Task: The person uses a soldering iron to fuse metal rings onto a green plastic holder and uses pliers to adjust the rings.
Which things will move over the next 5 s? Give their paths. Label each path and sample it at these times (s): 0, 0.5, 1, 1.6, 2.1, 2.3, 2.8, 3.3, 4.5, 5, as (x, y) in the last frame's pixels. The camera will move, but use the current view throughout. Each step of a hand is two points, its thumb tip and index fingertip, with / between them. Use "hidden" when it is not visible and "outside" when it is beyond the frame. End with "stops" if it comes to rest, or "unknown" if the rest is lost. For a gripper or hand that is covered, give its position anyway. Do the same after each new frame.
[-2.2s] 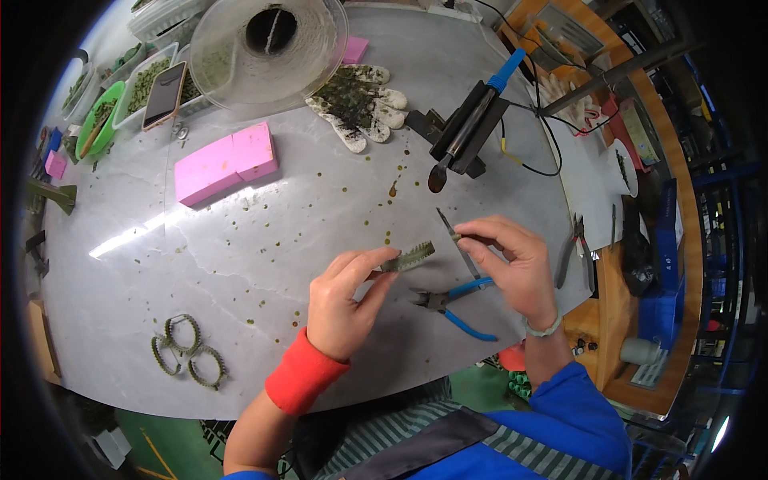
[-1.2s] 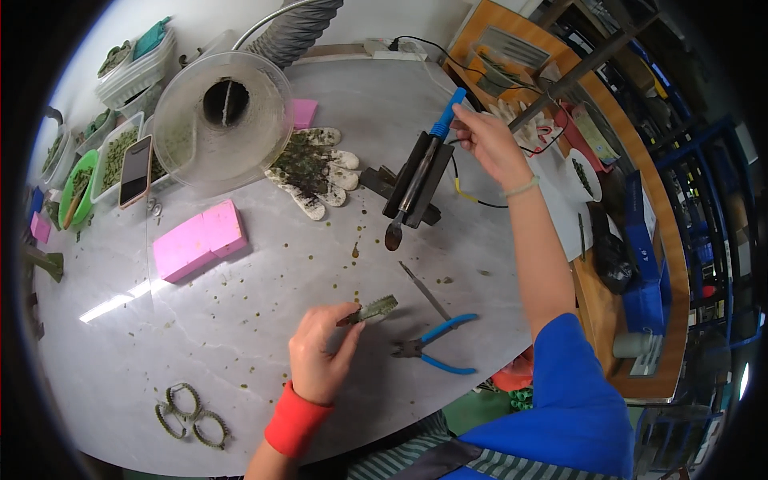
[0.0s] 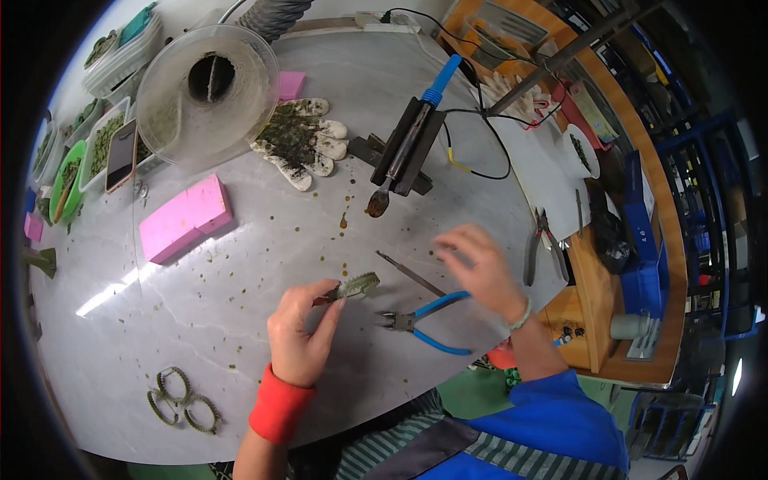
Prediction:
green ridged ring: (353, 287) (357, 278) (362, 269) (365, 259) (364, 254) (364, 253) (364, 252) hidden (384, 330) (354, 304)
left hand: (337, 304)/(332, 286) (342, 294)/(337, 275) (348, 287)/(343, 272) (349, 272)/(346, 254) (349, 264)/(345, 247) stops
right hand: (438, 265)/(435, 250) (450, 256)/(448, 250) (445, 243)/(440, 233) (392, 214)/(386, 203) (392, 216)/(384, 206) (392, 216)/(384, 205) (390, 217)/(382, 207) (379, 245)/(368, 236) (414, 330)/(407, 310) (481, 243)/(482, 233)

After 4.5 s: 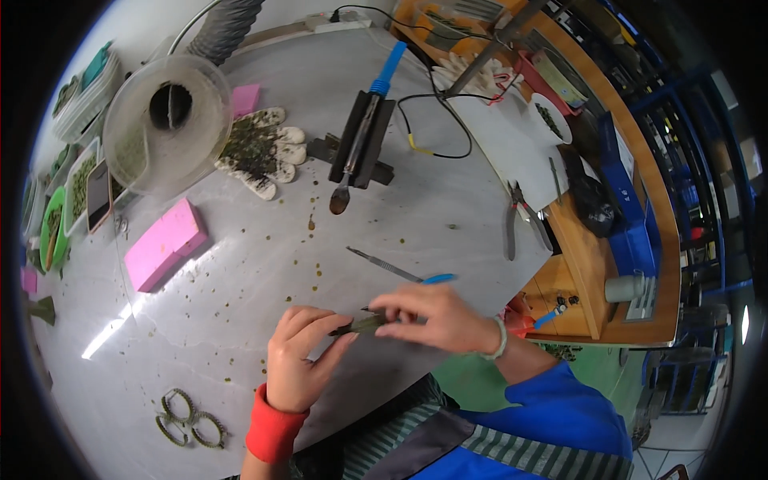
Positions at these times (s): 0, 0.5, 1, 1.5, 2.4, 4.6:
green ridged ring: (364, 324) (331, 302) (332, 308) (319, 294) (322, 291) (328, 248)
left hand: (346, 338)/(344, 322) (318, 313)/(310, 300) (317, 315)/(312, 300) (309, 306)/(301, 293) (308, 306)/(303, 288) (320, 260)/(312, 247)
right hand: (394, 320)/(385, 302) (454, 225)/(455, 215) (439, 220)/(437, 215) (426, 237)/(424, 226) (441, 226)/(440, 218) (343, 237)/(332, 226)

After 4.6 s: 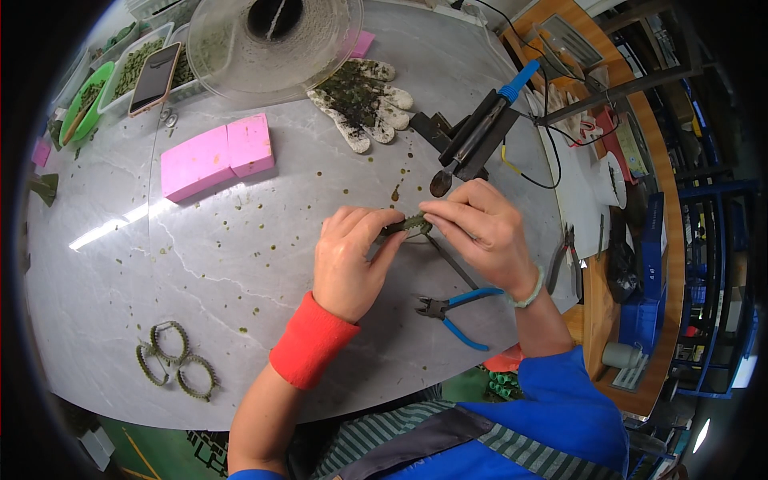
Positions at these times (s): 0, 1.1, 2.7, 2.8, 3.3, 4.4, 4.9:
green ridged ring: (410, 226) (270, 263) (229, 279) stops
green ridged ring: (152, 364) (152, 364) (152, 364) (152, 364) (146, 346) (318, 287) (360, 305)
left hand: (396, 234)/(396, 218) (269, 276)/(266, 264) (156, 369)/(152, 364) (140, 366)/(138, 361) (137, 337)/(128, 336) (312, 301)/(304, 275) (344, 314)/(344, 292)
right hand: (435, 221)/(431, 206) (498, 287)/(499, 276) unknown

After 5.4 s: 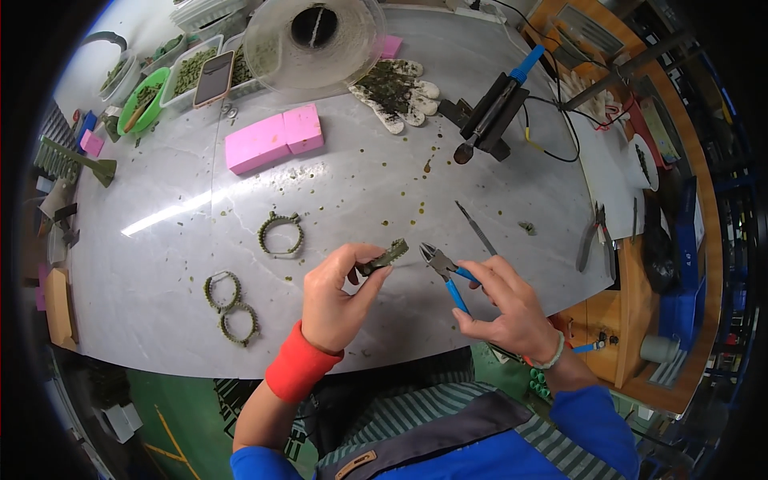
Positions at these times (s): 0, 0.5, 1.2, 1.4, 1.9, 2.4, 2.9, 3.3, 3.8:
green ridged ring: (383, 257) (383, 260) (376, 261) (378, 260) (400, 254) (416, 247) (415, 237) (423, 225) (430, 203)
blue-handled cutting pliers: (449, 271) (427, 281) (466, 268) (474, 280) stops
small green pellet: hidden hidden hidden hidden hidden (532, 216) (529, 215) (497, 200) (464, 155)
left hand: (383, 270)/(376, 256) (387, 275)/(379, 260) (375, 276)/(369, 260) (376, 274)/(371, 257) (394, 268)/(392, 253) (404, 260)/(405, 242) (403, 251)/(405, 233) (409, 238)/(412, 221) (420, 212)/(419, 195)
right hand: (462, 313)/(463, 265) (443, 325)/(444, 270) (477, 308)/(478, 264) (486, 296)/(492, 266) (530, 232)/(531, 224) (535, 222)/(536, 215) (534, 216)/(532, 211) (504, 210)/(496, 202) (479, 170)/(473, 156)

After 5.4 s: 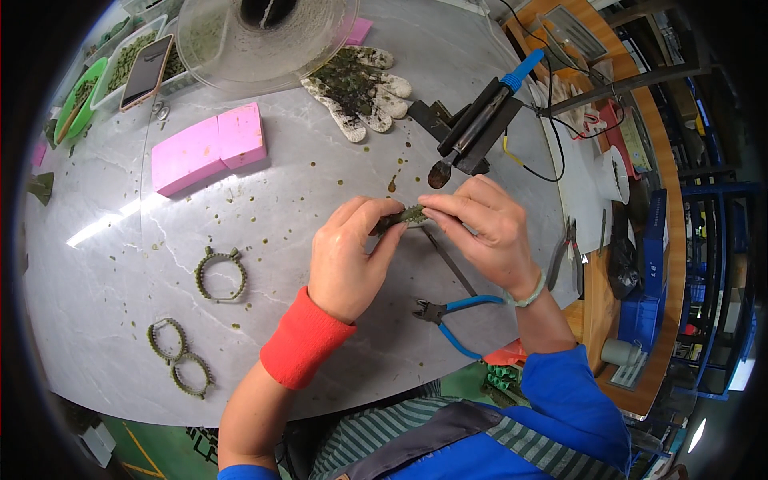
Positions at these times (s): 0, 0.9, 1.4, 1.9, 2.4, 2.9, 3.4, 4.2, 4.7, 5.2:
green ridged ring: hidden (312, 276) (142, 272) stops
green ridged ring: (167, 340) (167, 340) (167, 340) (168, 340) (172, 320) (262, 281) (353, 262) (407, 218) stops
right hand: (435, 211)/(428, 198) (494, 256)/(496, 245) (505, 247)/(502, 241) (504, 238)/(503, 227) (503, 246)/(500, 241) (497, 253)/(494, 244) (471, 218)/(468, 206) (453, 193)/(448, 179) (451, 191)/(447, 178) (442, 204)/(438, 191)

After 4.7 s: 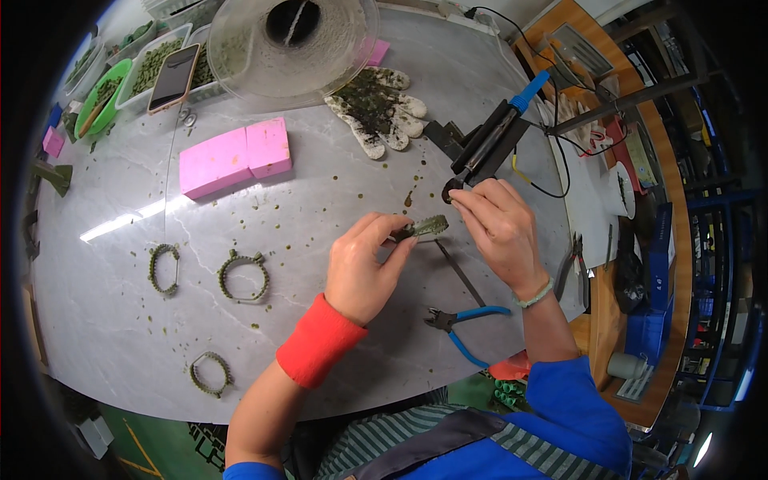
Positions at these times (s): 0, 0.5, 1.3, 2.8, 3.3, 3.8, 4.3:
green ridged ring: (421, 229) (422, 226) (409, 253) (177, 309) stops
blue-handled soldering iron with black stand: (493, 139) (493, 139) (493, 139) (493, 139) (496, 126) (488, 102) (488, 102)
left hand: (408, 242)/(406, 224) (408, 242)/(405, 224) (384, 270)/(380, 248) (218, 371)/(210, 365) (218, 384)/(215, 382) (217, 397)/(216, 397) (252, 379)/(249, 367)
right hand: (463, 207)/(459, 194) (454, 218)/(451, 206) (472, 286)/(473, 275) (495, 195)/(500, 191) (463, 167)/(474, 177) (515, 239)/(518, 228) (603, 317)/(610, 308)

